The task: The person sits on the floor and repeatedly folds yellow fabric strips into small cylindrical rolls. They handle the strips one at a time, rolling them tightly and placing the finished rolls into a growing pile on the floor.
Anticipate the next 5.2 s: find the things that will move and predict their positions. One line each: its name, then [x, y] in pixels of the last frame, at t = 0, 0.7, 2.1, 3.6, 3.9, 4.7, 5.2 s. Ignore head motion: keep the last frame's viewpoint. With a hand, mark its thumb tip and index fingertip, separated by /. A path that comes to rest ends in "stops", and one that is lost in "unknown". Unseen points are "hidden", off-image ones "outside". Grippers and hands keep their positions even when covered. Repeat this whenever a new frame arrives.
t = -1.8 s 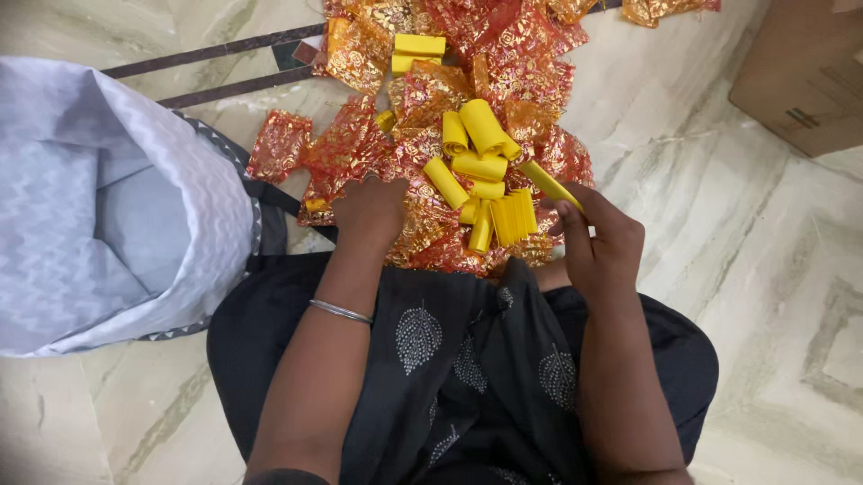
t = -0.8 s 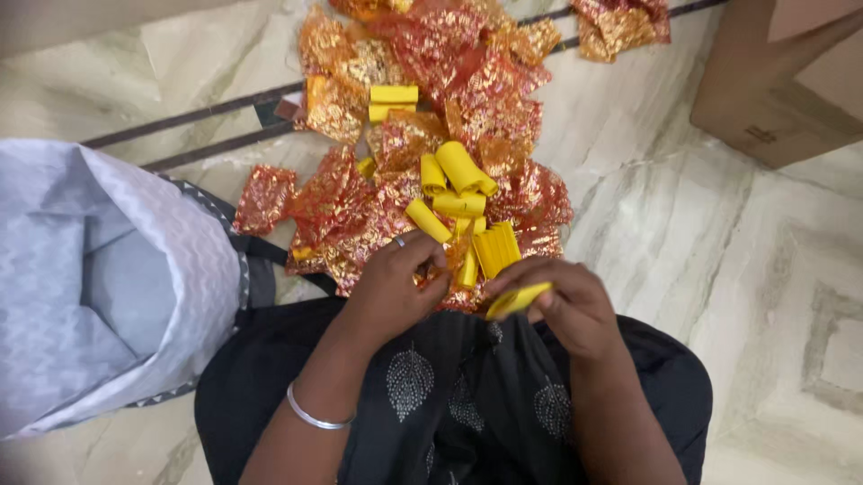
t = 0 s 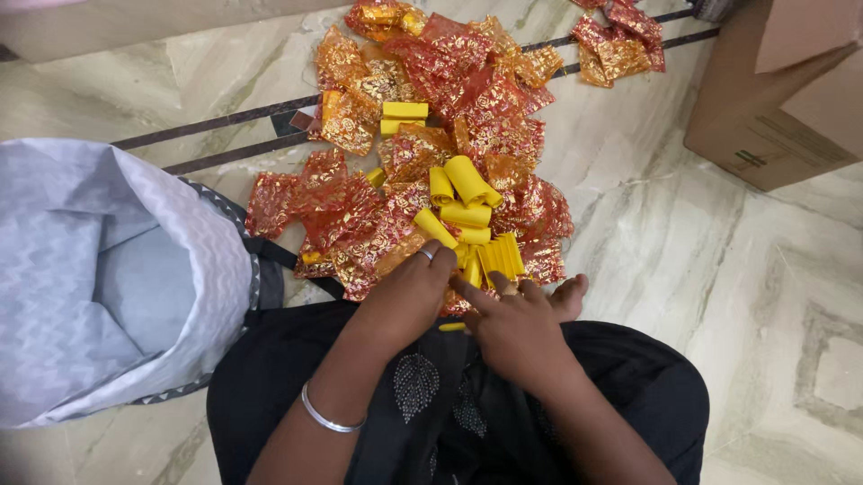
folded yellow fabric strip: [453, 326] [453, 326] [453, 326] [448, 317] [461, 284] hidden hidden
orange and gold drawstring pouch: [402, 255] [452, 219] [437, 273] [441, 287] [455, 271] [459, 264] [462, 265]
left hand: [440, 283]/[444, 268] [459, 275]/[458, 250] [424, 264]/[436, 246] [421, 267]/[434, 256] [429, 272]/[442, 258] [452, 261]/[459, 243] [449, 260]/[457, 241]
right hand: [472, 330]/[472, 314] [467, 311]/[462, 288] [463, 318]/[460, 305] [468, 323]/[471, 311] [480, 298]/[474, 282] [477, 285]/[459, 263] [475, 282]/[469, 275]

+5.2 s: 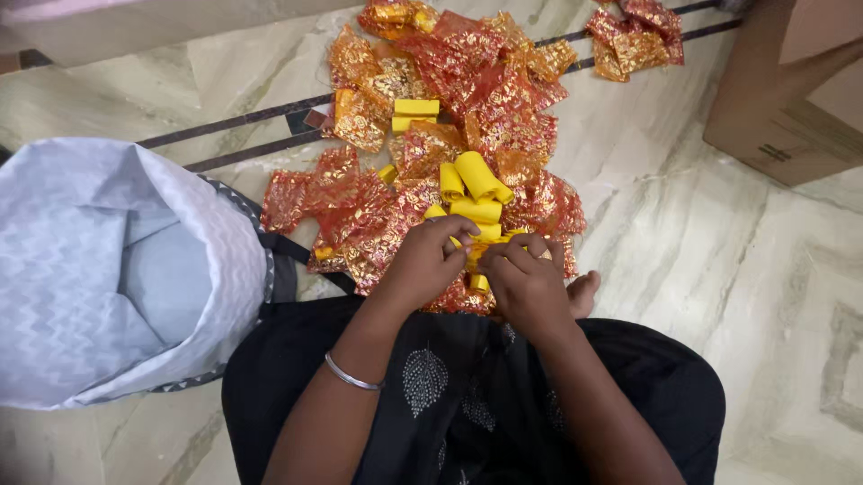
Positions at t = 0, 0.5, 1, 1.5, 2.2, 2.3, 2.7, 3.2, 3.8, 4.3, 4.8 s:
folded yellow fabric strip: hidden [482, 260] [479, 262] [498, 254] [482, 231] [479, 227] [478, 225] [472, 227] [475, 235] [513, 272] hidden
orange and gold drawstring pouch: [477, 256] [486, 259] [479, 261] [496, 251] [481, 229] [478, 225] [477, 223] [471, 225] [474, 231] [511, 261] [524, 282]
left hand: [464, 251]/[473, 233] [457, 256]/[471, 235] [462, 254]/[472, 231] [456, 227]/[460, 212] [448, 219]/[448, 215] [443, 215]/[444, 212] [433, 211]/[435, 207] [413, 205]/[411, 205] [413, 205]/[413, 207] [470, 284]/[469, 278] [493, 348]/[495, 338]
right hand: [490, 273]/[484, 265] [526, 248]/[515, 237] [506, 265]/[506, 254] [538, 247]/[534, 246] [531, 245]/[535, 220] [533, 245]/[535, 222] [540, 236]/[542, 226] [553, 222]/[556, 215] [558, 214]/[560, 208] [590, 213]/[592, 211] [593, 208]/[595, 206]

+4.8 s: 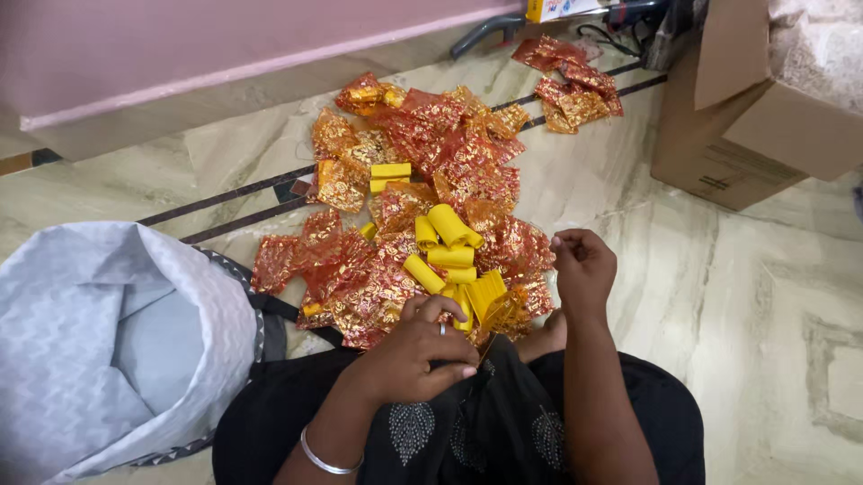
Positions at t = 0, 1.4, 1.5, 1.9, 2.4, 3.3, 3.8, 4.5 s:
folded yellow fabric strip: hidden [176, 240] [146, 285] [163, 361] stops
orange and gold drawstring pouch: [504, 315] [176, 235] [139, 285] [161, 359] stops
left hand: [472, 375]/[474, 365] [158, 274]/[168, 288] [176, 281]/[172, 301] [360, 279]/[328, 260] [423, 301]/[424, 298] [436, 297]/[434, 287] [433, 297]/[424, 298] [400, 280]/[413, 270]
right hand: [555, 240]/[556, 238] [505, 269]/[503, 259] [501, 271]/[499, 261] [503, 274]/[500, 261] [481, 282]/[480, 269] [466, 313]/[458, 282] [466, 319]/[453, 279] [484, 274]/[489, 267]

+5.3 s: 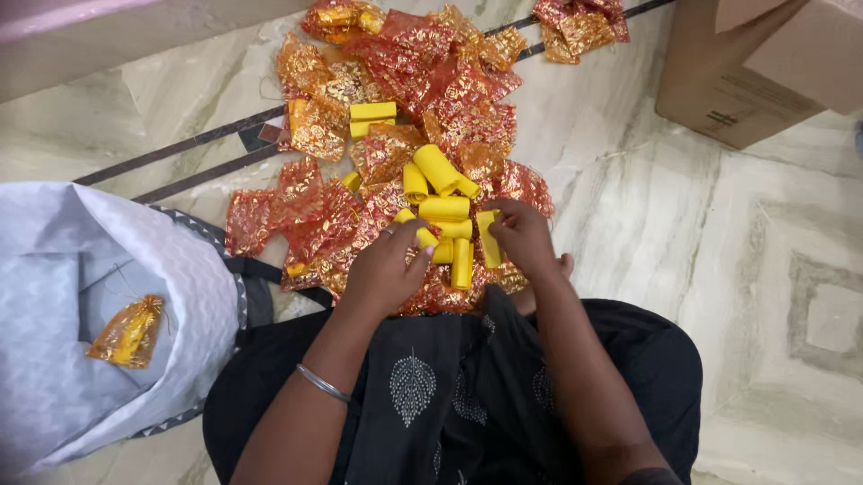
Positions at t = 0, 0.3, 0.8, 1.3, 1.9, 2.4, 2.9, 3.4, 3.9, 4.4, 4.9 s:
pleated yellow fabric strip: [489, 238] [465, 252] [457, 227] [438, 206] [443, 210] [433, 224] [443, 231] [438, 234] [439, 233] [427, 228] [432, 224]
left hand: [433, 253]/[424, 221] [458, 266]/[445, 219] [405, 234]/[390, 216] [348, 205]/[351, 194] [399, 228]/[368, 191] [443, 259]/[430, 239] [436, 248]/[431, 238] [438, 251]/[432, 242] [437, 251]/[439, 242] [425, 246]/[431, 235] [428, 246]/[421, 231]
right hand: [493, 228]/[486, 208] [491, 221]/[466, 213] [506, 224]/[522, 172] [524, 211]/[539, 173] [511, 216]/[506, 201] [482, 231]/[479, 212] [468, 239]/[465, 220] [456, 239]/[464, 202] [448, 242]/[448, 218] [450, 246]/[452, 213] [452, 246]/[454, 205]

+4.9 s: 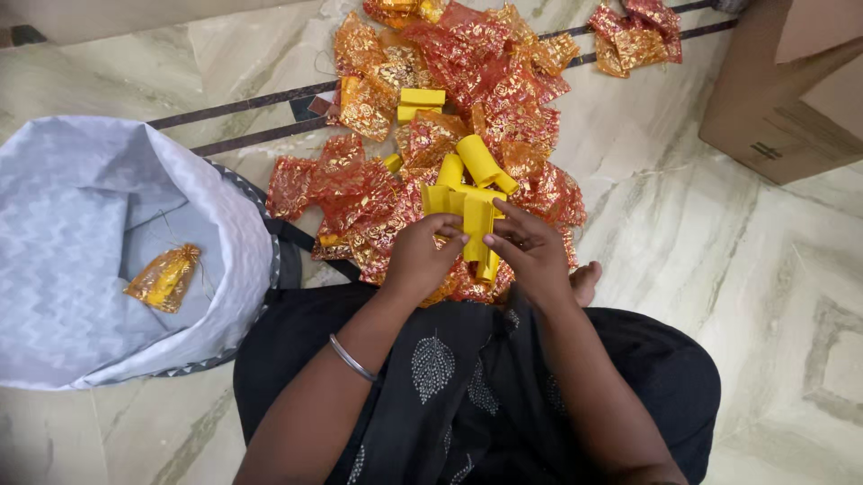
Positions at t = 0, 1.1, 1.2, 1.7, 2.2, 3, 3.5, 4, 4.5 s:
pleated yellow fabric strip: [462, 220] [457, 220] [458, 216] [466, 221] [473, 228] [472, 227] [466, 232] [468, 233] [472, 239]
left hand: [465, 238]/[459, 223] [465, 251]/[475, 238] [463, 247]/[469, 234] [459, 241]/[455, 227] [468, 247]/[467, 234] [466, 250]/[474, 240] [456, 243]/[463, 233] [453, 232]/[445, 217] [466, 244]/[461, 230]

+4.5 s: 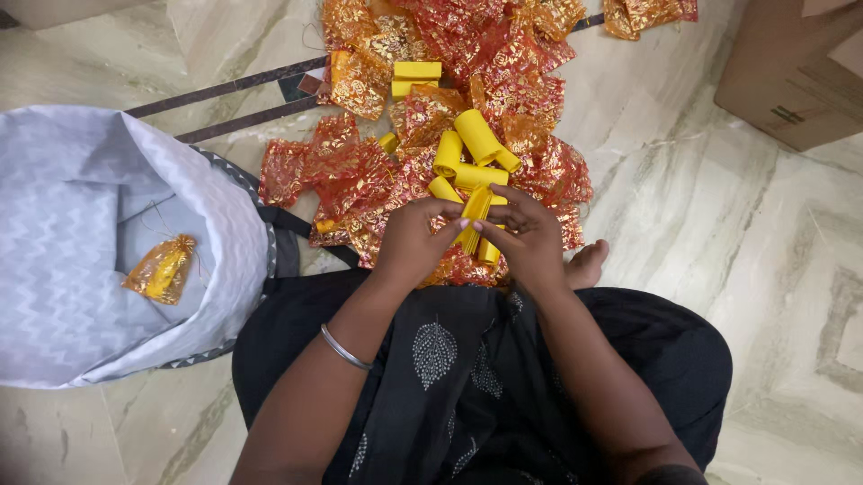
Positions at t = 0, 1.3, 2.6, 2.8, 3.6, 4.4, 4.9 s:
pleated yellow fabric strip: [473, 218] [493, 217] [476, 216] [473, 219] [467, 216] [468, 223] [477, 240]
left hand: [467, 223]/[462, 209] [477, 233]/[467, 214] [454, 210]/[463, 200] [454, 211]/[461, 202] [457, 216]/[453, 198] [467, 234]/[464, 220] [465, 242]/[467, 230]
right hand: [479, 225]/[490, 187] [508, 209]/[506, 192] [498, 219]/[495, 204] [498, 223]/[493, 212] [481, 237]/[486, 217] [489, 232]/[491, 205] [484, 245]/[479, 230]

